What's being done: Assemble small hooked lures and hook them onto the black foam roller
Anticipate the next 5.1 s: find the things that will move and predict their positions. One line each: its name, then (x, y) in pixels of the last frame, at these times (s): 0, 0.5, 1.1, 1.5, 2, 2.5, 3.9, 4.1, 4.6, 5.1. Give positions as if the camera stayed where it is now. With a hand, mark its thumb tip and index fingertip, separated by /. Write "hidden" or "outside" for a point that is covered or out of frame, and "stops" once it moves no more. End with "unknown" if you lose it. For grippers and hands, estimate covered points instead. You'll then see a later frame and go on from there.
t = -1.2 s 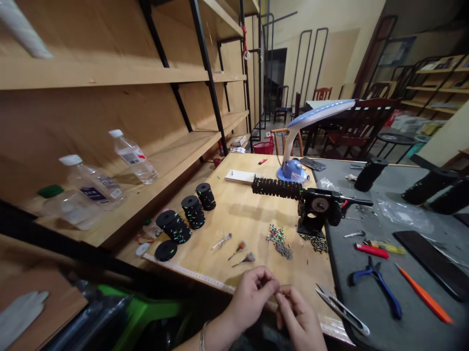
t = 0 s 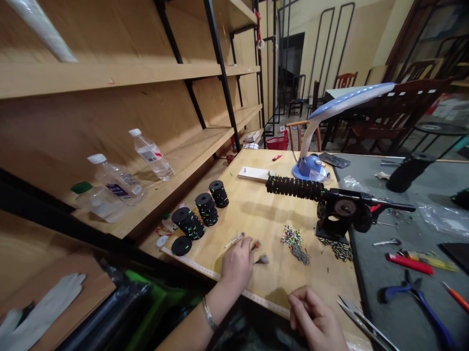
orange-collared tuft of fine wire loops on a stem: (255, 246) (257, 263) (280, 315) (281, 316) (279, 315) (269, 320) (273, 332) (273, 333) (270, 339) (262, 331)
left hand: (249, 252)/(255, 245) (261, 273)/(262, 268) (291, 326)/(284, 326) (291, 324)/(280, 329) (292, 323)/(282, 323) (284, 324)/(277, 334) (290, 338)/(278, 343) (290, 341)/(278, 344) outside/(278, 350) (280, 339)/(280, 338)
right hand: (289, 295)/(290, 311) (295, 293)/(292, 305) (289, 318)/(287, 330) (284, 320)/(282, 329) (286, 318)/(285, 329) (288, 329)/(289, 349) (284, 328)/(285, 341) (291, 322)/(290, 338) (293, 328)/(292, 343) (286, 337)/(285, 345)

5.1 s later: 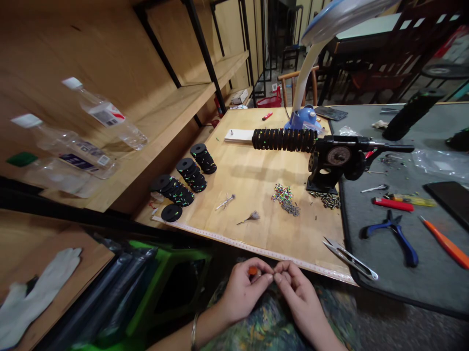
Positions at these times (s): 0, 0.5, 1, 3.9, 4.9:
orange-collared tuft of fine wire loops on a stem: (254, 271) (244, 255) (241, 258) (237, 208) (237, 208)
white-stemmed tuft of fine wire loops: (226, 202) (226, 202) (226, 202) (248, 256) (272, 281)
left hand: (271, 275)/(271, 274) (253, 250)/(256, 255) (259, 265)/(259, 259) (253, 239)/(250, 242) (284, 272)/(275, 274)
right hand: (275, 273)/(275, 278) (278, 285)/(281, 294) (287, 274)/(288, 285) (284, 262)/(281, 272) (280, 264)/(278, 273)

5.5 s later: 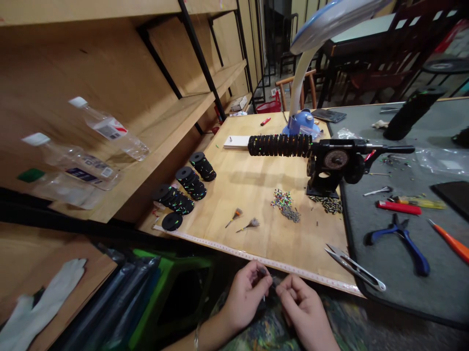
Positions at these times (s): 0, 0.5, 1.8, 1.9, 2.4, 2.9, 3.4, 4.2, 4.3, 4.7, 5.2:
white-stemmed tuft of fine wire loops: (262, 285) (261, 281) (264, 288) (264, 289) (260, 287) (252, 271) (234, 261) (251, 269) (254, 267) (275, 258) (270, 267)
left hand: (275, 275)/(268, 281) (272, 276)/(267, 280) (271, 289)/(272, 294) (272, 290)/(272, 294) (274, 290)/(273, 295) (262, 265)/(263, 266) (244, 256)/(245, 252) (271, 266)/(267, 275) (273, 267)/(270, 277) (289, 258)/(288, 267) (318, 224)/(322, 228)
right hand: (278, 284)/(282, 298) (274, 286)/(280, 301) (276, 275)/(279, 285) (279, 272)/(281, 284) (277, 279)/(278, 288) (277, 294)/(280, 304) (287, 288)/(290, 300) (285, 284)/(282, 284) (286, 284)/(282, 264) (288, 264)/(283, 263) (319, 258)/(309, 266)

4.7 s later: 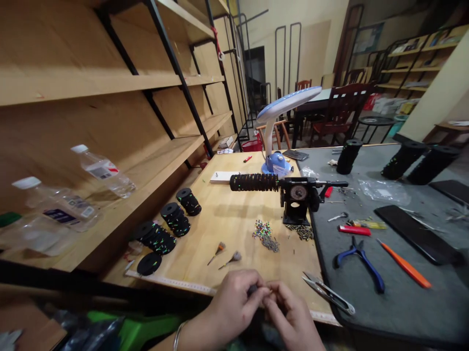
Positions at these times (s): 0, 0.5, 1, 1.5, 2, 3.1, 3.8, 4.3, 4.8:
white-stemmed tuft of fine wire loops: (253, 290) (249, 301) (244, 312) (239, 325) (231, 338) (228, 334) (227, 335) (231, 345) (223, 329)
left hand: (265, 287)/(266, 298) (292, 251)/(296, 255) (295, 250)/(300, 254) (257, 316)/(249, 320) (249, 320)/(240, 327) (242, 324)/(239, 326) (242, 324)/(240, 327) (239, 332)/(244, 333) (242, 321)/(242, 316)
right hand: (265, 295)/(262, 296) (290, 283)/(286, 296) (297, 284)/(292, 296) (262, 324)/(260, 347) (247, 330)/outside (245, 326)/outside (246, 327)/outside (244, 324)/(249, 343) (246, 321)/(250, 338)

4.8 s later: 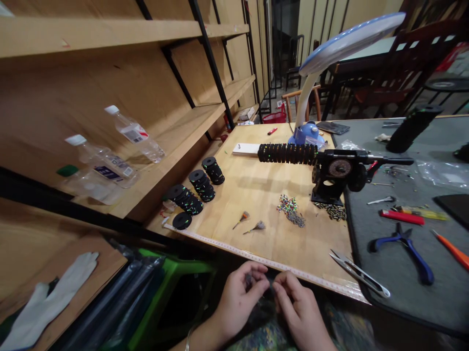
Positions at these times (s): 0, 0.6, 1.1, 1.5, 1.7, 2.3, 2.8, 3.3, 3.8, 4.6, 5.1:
white-stemmed tuft of fine wire loops: (251, 283) (250, 281) (219, 294) (242, 281) (250, 284) (258, 277) (263, 290) (266, 293) (268, 294) (263, 283) (263, 282)
left hand: (269, 280)/(268, 276) (258, 262)/(253, 271) (226, 276)/(225, 285) (265, 274)/(260, 288) (266, 282)/(263, 294) (275, 278)/(268, 272) (275, 279)/(268, 284) (281, 285)/(270, 289) (281, 284)/(273, 289) (274, 275)/(268, 283) (273, 278)/(269, 285)
right hand: (273, 281)/(275, 294) (274, 281)/(268, 288) (286, 234)/(278, 233) (296, 248)/(283, 238) (283, 289)/(273, 269) (280, 280)/(281, 294) (280, 275)/(280, 287) (277, 276)/(276, 287) (277, 275)/(278, 287) (275, 278)/(279, 296) (271, 280)/(278, 298)

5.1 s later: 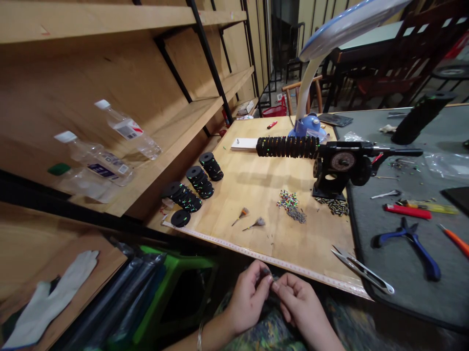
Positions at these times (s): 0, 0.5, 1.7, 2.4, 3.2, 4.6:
white-stemmed tuft of fine wire loops: (263, 280) (265, 280) (264, 285) (254, 270) (255, 268) (254, 278)
left hand: (273, 275)/(269, 283) (270, 282)/(269, 287) (276, 288)/(275, 292) (267, 272)/(267, 272) (272, 279)/(271, 267) (267, 275)/(268, 284)
right hand: (271, 278)/(278, 295) (274, 276)/(278, 288) (282, 272)/(284, 284) (274, 284)/(277, 295) (285, 279)/(288, 292) (274, 282)/(277, 295)

